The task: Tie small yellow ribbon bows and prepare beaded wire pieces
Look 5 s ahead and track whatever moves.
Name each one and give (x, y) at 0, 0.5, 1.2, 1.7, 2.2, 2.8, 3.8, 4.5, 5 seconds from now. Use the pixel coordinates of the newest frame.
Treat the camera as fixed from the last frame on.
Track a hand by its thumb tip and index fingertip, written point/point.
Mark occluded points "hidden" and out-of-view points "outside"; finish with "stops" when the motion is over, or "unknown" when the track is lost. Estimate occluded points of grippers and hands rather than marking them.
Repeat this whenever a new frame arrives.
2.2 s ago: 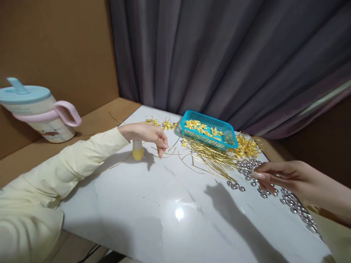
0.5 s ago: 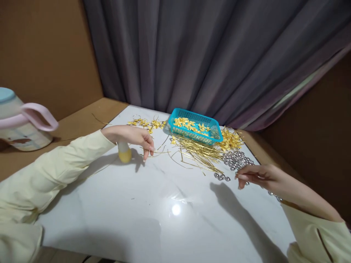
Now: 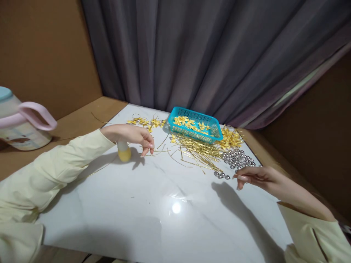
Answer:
length of thin yellow thread: (194, 165) (192, 165) (194, 165) (229, 181) (237, 186) (192, 175) (179, 180) (168, 184) (161, 177)
left hand: (153, 149)/(144, 156) (152, 150)/(142, 155) (156, 147)/(152, 157) (240, 196)/(226, 171) (235, 188)/(227, 204) (145, 163)/(144, 171) (136, 166)/(145, 171) (140, 170)/(147, 174) (142, 168)/(145, 170)
right hand: (237, 177)/(234, 185) (240, 178)/(230, 180) (241, 178)/(233, 181) (244, 182)/(232, 184) (252, 189)/(248, 200) (238, 180)/(238, 189) (222, 187)/(227, 196) (327, 219)/(325, 226) unknown

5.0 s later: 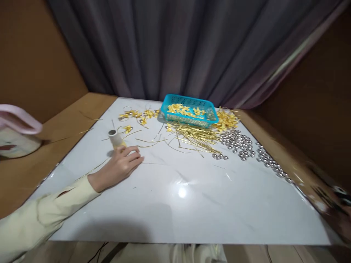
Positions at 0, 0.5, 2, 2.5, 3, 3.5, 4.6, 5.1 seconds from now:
length of thin yellow thread: (159, 165) hidden (147, 158) stops
left hand: (138, 159)/(143, 161) (139, 158)/(142, 160) (136, 157)/(139, 158) (135, 156)/(136, 157) (135, 155)/(135, 158) (134, 156)/(133, 160) stops

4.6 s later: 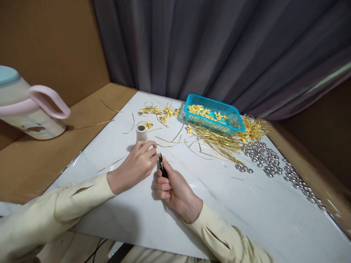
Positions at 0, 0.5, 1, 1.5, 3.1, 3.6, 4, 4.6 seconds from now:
small black thread snips: (163, 167) (163, 167) (162, 168) (154, 210) hidden outside stops
left hand: (158, 157)/(156, 160) (157, 158)/(154, 162) (156, 155)/(152, 160) (152, 161)/(170, 165) (170, 204)/(212, 230) (185, 198)/(186, 203) (187, 232)/(214, 225) (181, 231)/(208, 222)
right hand: (164, 158)/(162, 174) (165, 158)/(163, 173) (165, 158)/(162, 174) (153, 193)/(149, 227) unknown

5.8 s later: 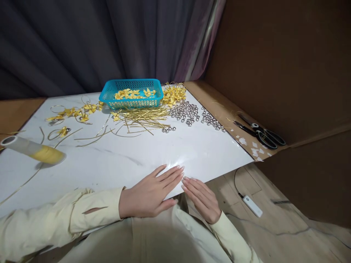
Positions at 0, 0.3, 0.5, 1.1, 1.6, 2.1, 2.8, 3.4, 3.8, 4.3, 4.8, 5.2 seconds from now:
length of thin yellow thread: hidden hidden hidden hidden (174, 182) (133, 103) (114, 105) (127, 124) (132, 116) (139, 103) (137, 103) (129, 85)
left hand: (176, 203)/(184, 178) (175, 202)/(184, 177) (169, 200)/(185, 176) (170, 207)/(184, 179) (165, 187)/(175, 194) (121, 103)/(117, 106) (94, 86)/(104, 82) (116, 86)/(137, 121) (141, 108)/(135, 124) (136, 95)/(136, 111) (133, 102)/(124, 111) (128, 79)/(126, 86)
right hand: (191, 196)/(185, 186) (187, 199)/(189, 186) (200, 201)/(196, 195) (175, 203)/(173, 210) (179, 176)/(178, 185) (134, 91)/(139, 107) (122, 107)/(126, 121) (105, 121)/(116, 129) (128, 115)/(130, 123) (134, 110)/(139, 119) (141, 106)/(151, 112) (135, 82)/(150, 97)

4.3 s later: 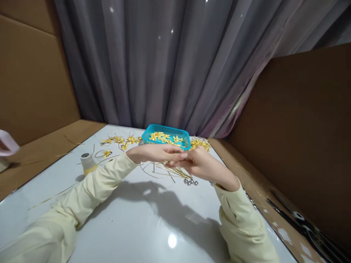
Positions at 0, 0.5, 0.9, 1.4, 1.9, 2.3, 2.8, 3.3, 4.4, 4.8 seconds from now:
length of thin yellow thread: (184, 161) (182, 160) (183, 149) (188, 146) (189, 147) (187, 154) (186, 149) (183, 146) stops
left hand: (188, 159)/(180, 166) (181, 160)/(172, 164) (183, 144)/(182, 149) (184, 147)/(192, 147) (184, 150)/(188, 152) (187, 156)/(184, 161) (185, 147)/(185, 151) (183, 145)/(183, 149) (181, 147)/(171, 157) (182, 148)/(179, 155)
right hand: (177, 163)/(178, 172) (182, 162)/(191, 171) (189, 149)/(196, 162) (184, 143)/(191, 160) (192, 151)/(190, 158) (188, 140)/(188, 155) (183, 149)/(185, 155) (185, 148)/(182, 149) (188, 148)/(182, 155) (188, 149)/(182, 154)

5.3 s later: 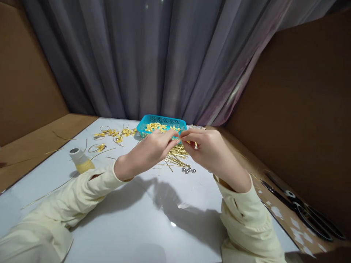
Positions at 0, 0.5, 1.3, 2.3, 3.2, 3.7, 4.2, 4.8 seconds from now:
length of thin yellow thread: (180, 139) (180, 140) (180, 144) (177, 154) (180, 144) (181, 147) (182, 148) (180, 150)
left hand: (177, 141)/(177, 139) (177, 145)/(176, 148) (176, 146)/(178, 151) (176, 151)/(176, 155) (178, 144)/(177, 149) (181, 148)/(175, 154) (179, 152)/(176, 157) (180, 151)/(174, 158)
right hand: (186, 141)/(179, 148) (187, 144)/(181, 151) (188, 147)/(180, 152) (182, 158)/(177, 157) (191, 145)/(185, 150) (187, 149)/(187, 157) (192, 150)/(190, 158) (187, 151)/(190, 162)

